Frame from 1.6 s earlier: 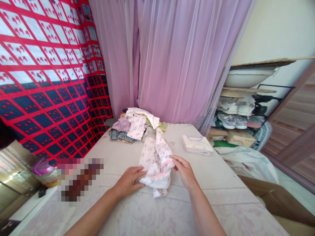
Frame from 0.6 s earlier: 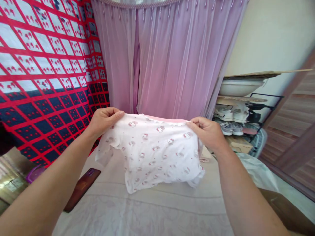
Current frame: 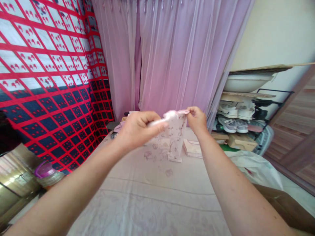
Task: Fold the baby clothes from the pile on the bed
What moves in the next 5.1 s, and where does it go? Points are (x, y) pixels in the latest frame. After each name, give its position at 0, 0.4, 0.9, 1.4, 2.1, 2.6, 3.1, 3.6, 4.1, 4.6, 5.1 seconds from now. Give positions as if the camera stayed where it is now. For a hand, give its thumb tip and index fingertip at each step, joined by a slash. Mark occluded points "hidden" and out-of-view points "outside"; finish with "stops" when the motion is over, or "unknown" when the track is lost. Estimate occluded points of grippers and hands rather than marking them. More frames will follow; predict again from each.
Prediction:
white patterned baby shirt with pink collar: (172, 128) (162, 166) (160, 175) (157, 172) (154, 173) (167, 169) (170, 166) (165, 169) (164, 101) (156, 167) (156, 176)
left hand: (166, 122)/(159, 129) (166, 177)/(168, 178) (134, 161)/(132, 162) (127, 173)/(125, 170) (129, 176)/(127, 178) (150, 177)/(148, 177) (138, 169)/(144, 162) (133, 149)/(135, 150) (130, 89)/(130, 91) (132, 185)/(129, 194) (137, 190)/(126, 202)
right hand: (187, 111)/(185, 111) (193, 156)/(190, 157) (187, 172)/(192, 167) (192, 170)/(191, 166) (190, 173)/(188, 175) (146, 205)/(150, 176) (165, 177)/(159, 170) (201, 157)/(194, 155) (212, 100)/(202, 94) (189, 192)/(180, 189) (194, 203)/(186, 204)

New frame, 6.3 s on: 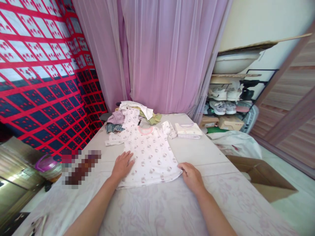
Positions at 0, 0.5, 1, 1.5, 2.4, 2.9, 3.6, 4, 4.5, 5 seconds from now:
white patterned baby shirt with pink collar: (149, 156) (150, 155) (149, 156) (148, 155) (148, 156) (151, 156) (146, 148) (141, 134) (144, 144) (145, 156)
left hand: (133, 160)/(133, 154) (133, 168)/(132, 158) (130, 176)/(129, 165) (130, 176)/(127, 163) (131, 179)/(128, 164) (132, 162)/(129, 155) (133, 188)/(136, 170) (101, 141)/(101, 140) (120, 102)/(121, 101) (118, 150)/(119, 146)
right hand: (185, 172)/(177, 169) (188, 167)/(182, 165) (185, 167)/(181, 166) (184, 166)/(181, 166) (186, 170)/(184, 169) (185, 171)/(180, 169) (176, 150)/(172, 149) (179, 127)/(178, 128) (172, 105)/(169, 102) (175, 147)/(176, 147)

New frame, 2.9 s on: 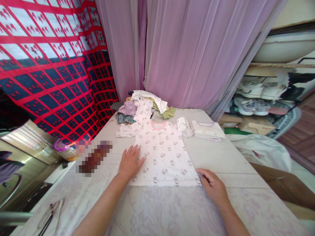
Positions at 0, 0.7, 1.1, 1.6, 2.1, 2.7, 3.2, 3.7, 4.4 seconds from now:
white patterned baby shirt with pink collar: (163, 153) (160, 146) (161, 134) (160, 144) (156, 152) (157, 152) (158, 149) (158, 152) (157, 157)
left hand: (143, 158)/(140, 149) (144, 185)/(148, 167) (114, 136)/(114, 134) (136, 91)/(136, 90) (128, 143)/(129, 138) (126, 142)/(127, 139) (141, 171)/(141, 172) (141, 159)/(139, 164) (140, 124)/(139, 122)
right hand: (201, 176)/(195, 172) (196, 154)/(191, 152) (214, 132)/(209, 132) (202, 100)/(198, 96) (190, 147)/(191, 147) (217, 150)/(213, 146) (184, 168)/(181, 170) unknown

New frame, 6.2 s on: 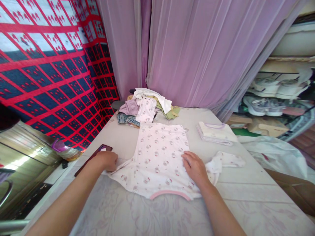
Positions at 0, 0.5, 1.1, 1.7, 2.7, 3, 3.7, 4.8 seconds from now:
white patterned baby shirt with pink collar: (161, 159) (162, 158) (162, 158) (162, 152) stops
left hand: (112, 167)/(115, 165) (129, 158)/(127, 163) (122, 156)/(126, 155) (176, 194)/(178, 191) (174, 195)/(174, 194) (174, 194)/(174, 193) (172, 195)/(174, 194) (177, 199)/(174, 198)
right hand: (185, 159)/(181, 157) (185, 159)/(181, 157) (190, 158)/(184, 155) (216, 159)/(222, 155) (242, 174)/(237, 169) (249, 165)/(249, 163) (227, 154)/(222, 154) (186, 165)/(186, 154)

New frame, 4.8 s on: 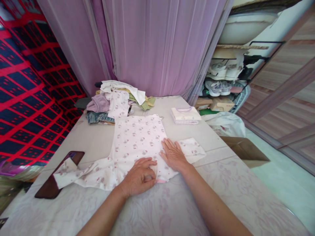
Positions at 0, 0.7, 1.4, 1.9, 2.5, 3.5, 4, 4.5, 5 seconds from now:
white patterned baby shirt with pink collar: (139, 146) (140, 146) (144, 152) (140, 150) stops
left hand: (156, 183)/(153, 183) (154, 181)/(153, 181) (130, 159)/(129, 149) (129, 158)/(129, 150) (129, 158)/(129, 150) (129, 158)/(129, 149) (132, 158)/(127, 147) (132, 158)/(127, 147) (131, 157)/(129, 149)
right hand: (162, 151)/(162, 141) (174, 143)/(174, 146) (156, 120)/(155, 118) (132, 118)/(130, 116) (117, 116)/(114, 116) (119, 128)/(116, 125) (141, 127)/(142, 120) (158, 137)/(157, 130) (179, 149)/(173, 144)

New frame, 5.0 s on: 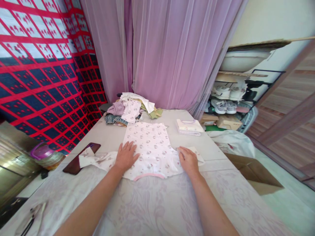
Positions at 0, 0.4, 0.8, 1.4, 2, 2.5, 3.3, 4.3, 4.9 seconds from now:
left hand: (138, 154)/(136, 147) (142, 182)/(142, 174) (135, 172)/(135, 173) (129, 179)/(134, 181) (129, 167)/(130, 165) (124, 166)/(127, 161) (135, 171)/(136, 157) (166, 174)/(168, 170) (172, 156)/(175, 151)
right hand: (180, 153)/(175, 149) (171, 178)/(161, 173) (165, 168)/(163, 172) (172, 178)/(166, 181) (170, 173)/(167, 176) (175, 172)/(173, 175) (175, 177)/(171, 180) (207, 159)/(203, 159) (212, 160)/(209, 157)

